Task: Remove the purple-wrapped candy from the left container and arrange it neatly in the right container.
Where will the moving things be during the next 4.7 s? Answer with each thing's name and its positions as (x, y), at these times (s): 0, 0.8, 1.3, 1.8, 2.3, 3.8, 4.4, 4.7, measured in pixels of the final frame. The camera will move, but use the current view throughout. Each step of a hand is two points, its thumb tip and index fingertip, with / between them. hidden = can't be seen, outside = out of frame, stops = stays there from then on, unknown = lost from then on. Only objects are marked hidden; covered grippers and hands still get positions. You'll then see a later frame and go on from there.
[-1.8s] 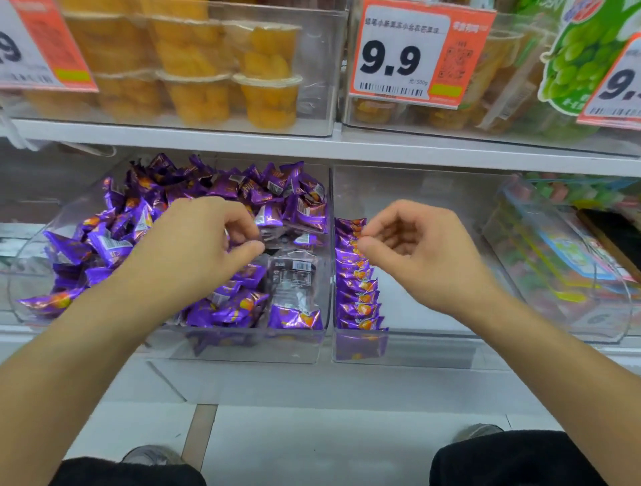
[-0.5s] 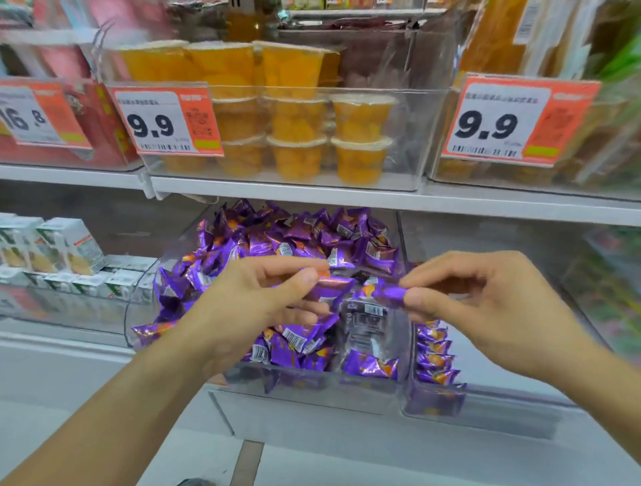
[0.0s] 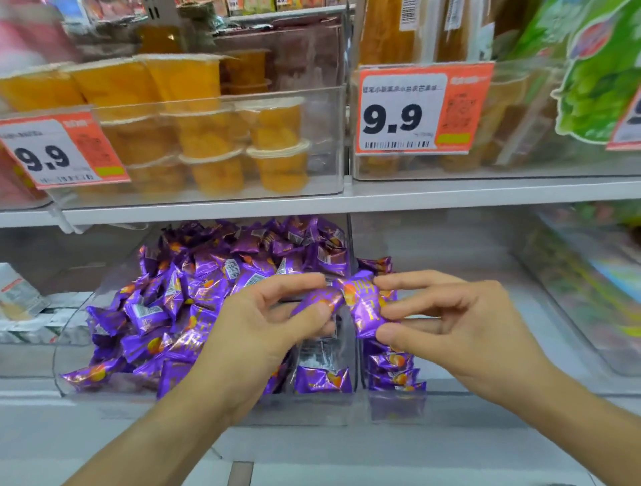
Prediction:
purple-wrapped candy: (319, 303) (330, 333) (330, 337) (349, 339) (362, 321) (410, 263) (410, 263) (403, 266)
purple-wrapped candy: (365, 304) (374, 319) (372, 327) (382, 337) (390, 338) (412, 270) (412, 270) (405, 276)
left hand: (324, 312)/(322, 284) (357, 320)/(357, 311) (336, 297)/(362, 314) (367, 333)/(366, 307) (379, 326)/(371, 301) (373, 342)/(357, 305) (373, 342)/(356, 304) (350, 335)/(341, 303)
right hand: (386, 339)/(383, 320) (381, 326)/(378, 296) (390, 362)/(386, 323) (377, 397)/(370, 313) (394, 379)/(377, 319) (410, 282)/(428, 261) (406, 282)/(425, 267) (414, 254)/(418, 251)

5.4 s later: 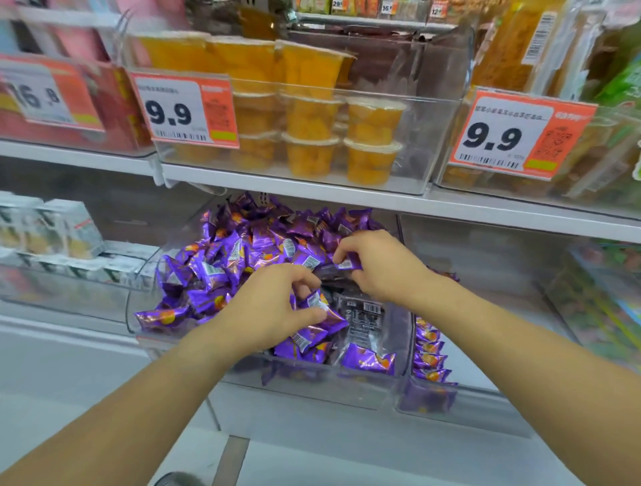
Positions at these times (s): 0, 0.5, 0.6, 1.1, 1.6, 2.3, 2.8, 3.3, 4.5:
purple-wrapped candy: (317, 303) (355, 277) (376, 286) (422, 300) (402, 265) (404, 267) (407, 264) (413, 276) (446, 293)
purple-wrapped candy: (347, 263) (397, 260) (415, 267) (454, 268) (445, 273) (426, 280) (429, 277) (437, 285) (446, 305)
left hand: (326, 315)/(321, 284) (357, 291)/(348, 276) (381, 298)/(376, 283) (436, 311)/(434, 297) (417, 286)/(403, 261) (415, 246)/(414, 272) (426, 267)/(428, 282) (430, 274)/(421, 270) (425, 328)/(406, 308)
right hand: (347, 272)/(334, 257) (396, 261)/(389, 257) (404, 270)/(401, 264) (447, 290)/(447, 273) (454, 292)/(435, 278) (438, 311)/(434, 289) (429, 310)/(435, 289) (435, 310)/(434, 280) (445, 313)/(453, 287)

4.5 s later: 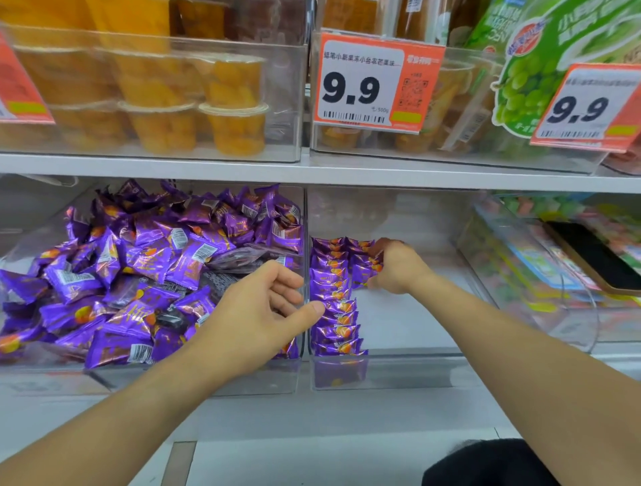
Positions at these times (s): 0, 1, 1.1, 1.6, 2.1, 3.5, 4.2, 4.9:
purple-wrapped candy: hidden hidden hidden hidden (176, 236) (290, 275) (284, 261) (315, 291)
purple-wrapped candy: hidden hidden hidden hidden (213, 241) (333, 252) (355, 241) (337, 277)
left hand: (322, 304)/(303, 285) (321, 305)/(302, 288) (321, 305)/(302, 287) (246, 257)/(244, 255) (173, 249)/(176, 231) (288, 235)/(310, 264) (275, 250)/(295, 252) (326, 260)/(334, 296)
right hand: (363, 282)/(372, 254) (365, 281)/(382, 254) (365, 282)/(381, 254) (358, 246)/(358, 243) (230, 248)/(228, 229) (339, 268)/(333, 236) (361, 253)/(363, 224) (325, 296)/(336, 237)

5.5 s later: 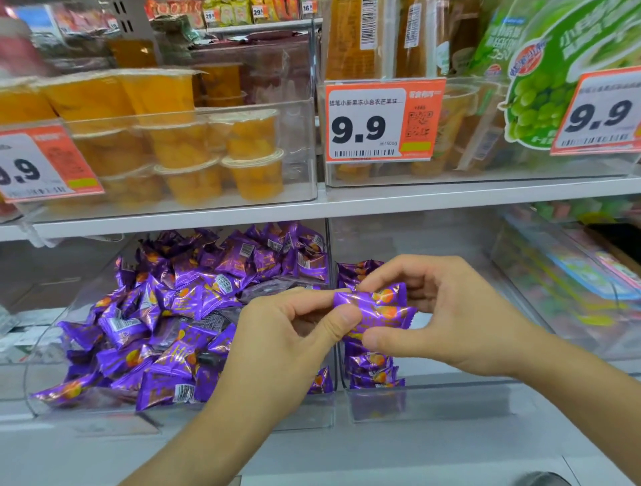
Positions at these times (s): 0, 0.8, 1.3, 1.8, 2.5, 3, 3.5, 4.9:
purple-wrapped candy: (369, 298) (399, 305) (398, 304) (398, 306) hidden hidden hidden hidden
purple-wrapped candy: (384, 318) (398, 317) (397, 315) (397, 316) hidden hidden hidden hidden
purple-wrapped candy: hidden hidden hidden hidden hidden (182, 343) (221, 300) (332, 301)
purple-wrapped candy: hidden hidden hidden hidden hidden (231, 351) (260, 296) (377, 271)
left hand: (366, 305)/(361, 292) (353, 335)/(332, 307) (352, 334)/(332, 307) (352, 334)/(332, 307) (280, 322)/(278, 316) (200, 361)/(199, 325) (232, 336)/(216, 284) (327, 289)/(344, 288)
right hand: (363, 347)/(363, 298) (399, 330)/(399, 299) (398, 323)/(393, 300) (398, 319)/(399, 308) (336, 298)/(337, 297) (223, 379)/(217, 322) (238, 316)/(253, 299) (383, 300)/(394, 289)

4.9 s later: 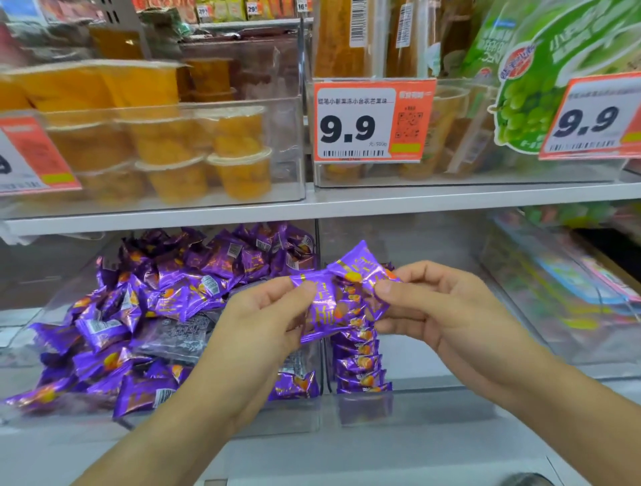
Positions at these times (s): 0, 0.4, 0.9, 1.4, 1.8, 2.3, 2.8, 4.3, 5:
purple-wrapped candy: (319, 304) (322, 297) (344, 293) (413, 321) (397, 329) (391, 328) (390, 328) (392, 327) hidden
purple-wrapped candy: (365, 275) (345, 312) (363, 306) (410, 334) (396, 344) (402, 351) (402, 351) (396, 343) hidden
left hand: (314, 292)/(331, 291) (324, 278)/(335, 301) (361, 293)/(368, 293) (335, 323)/(321, 302) (333, 316)/(320, 302) (333, 317)/(320, 304) (334, 315)/(322, 303) (333, 315)/(321, 303) (192, 368)/(186, 344)
right hand: (370, 304)/(382, 292) (353, 342)/(359, 328) (347, 342)/(356, 277) (415, 356)/(410, 319) (403, 366)/(395, 321) (402, 335)/(411, 321) (398, 320)/(414, 323) (404, 352)/(415, 333) (268, 362)/(277, 355)

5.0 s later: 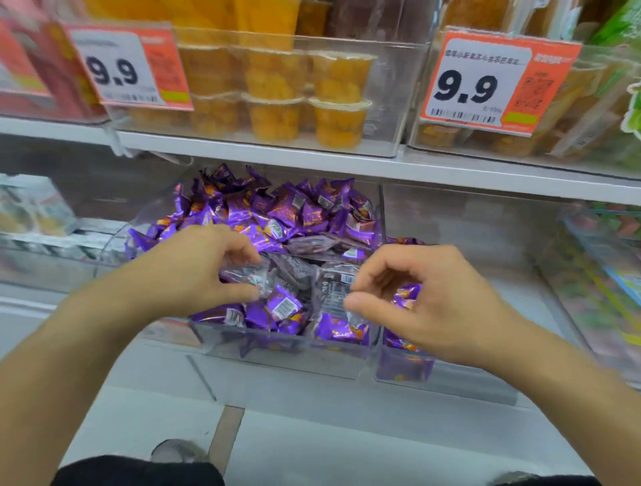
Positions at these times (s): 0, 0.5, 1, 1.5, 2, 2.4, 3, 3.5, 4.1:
purple-wrapped candy: (283, 304) (275, 275) (371, 279) (407, 257) (435, 262) (412, 268) (401, 269) (390, 263) (412, 273)
purple-wrapped candy: (342, 330) (345, 293) (423, 278) (429, 273) (437, 278) (444, 270) (424, 248) (412, 282) (403, 289)
left hand: (261, 296)/(259, 274) (274, 250)/(260, 276) (350, 252)/(369, 280) (398, 221)/(410, 272) (415, 248)/(440, 271) (413, 299)/(405, 237) (412, 281)/(414, 258) (404, 258)/(419, 260) (413, 252)/(429, 281)
right hand: (347, 300)/(356, 295) (335, 283)/(329, 278) (433, 254)/(433, 248) (452, 263)/(437, 259) (460, 256)/(439, 253) (469, 253)/(455, 251) (475, 259)/(459, 236) (465, 280)/(451, 267) (450, 271)/(450, 273)

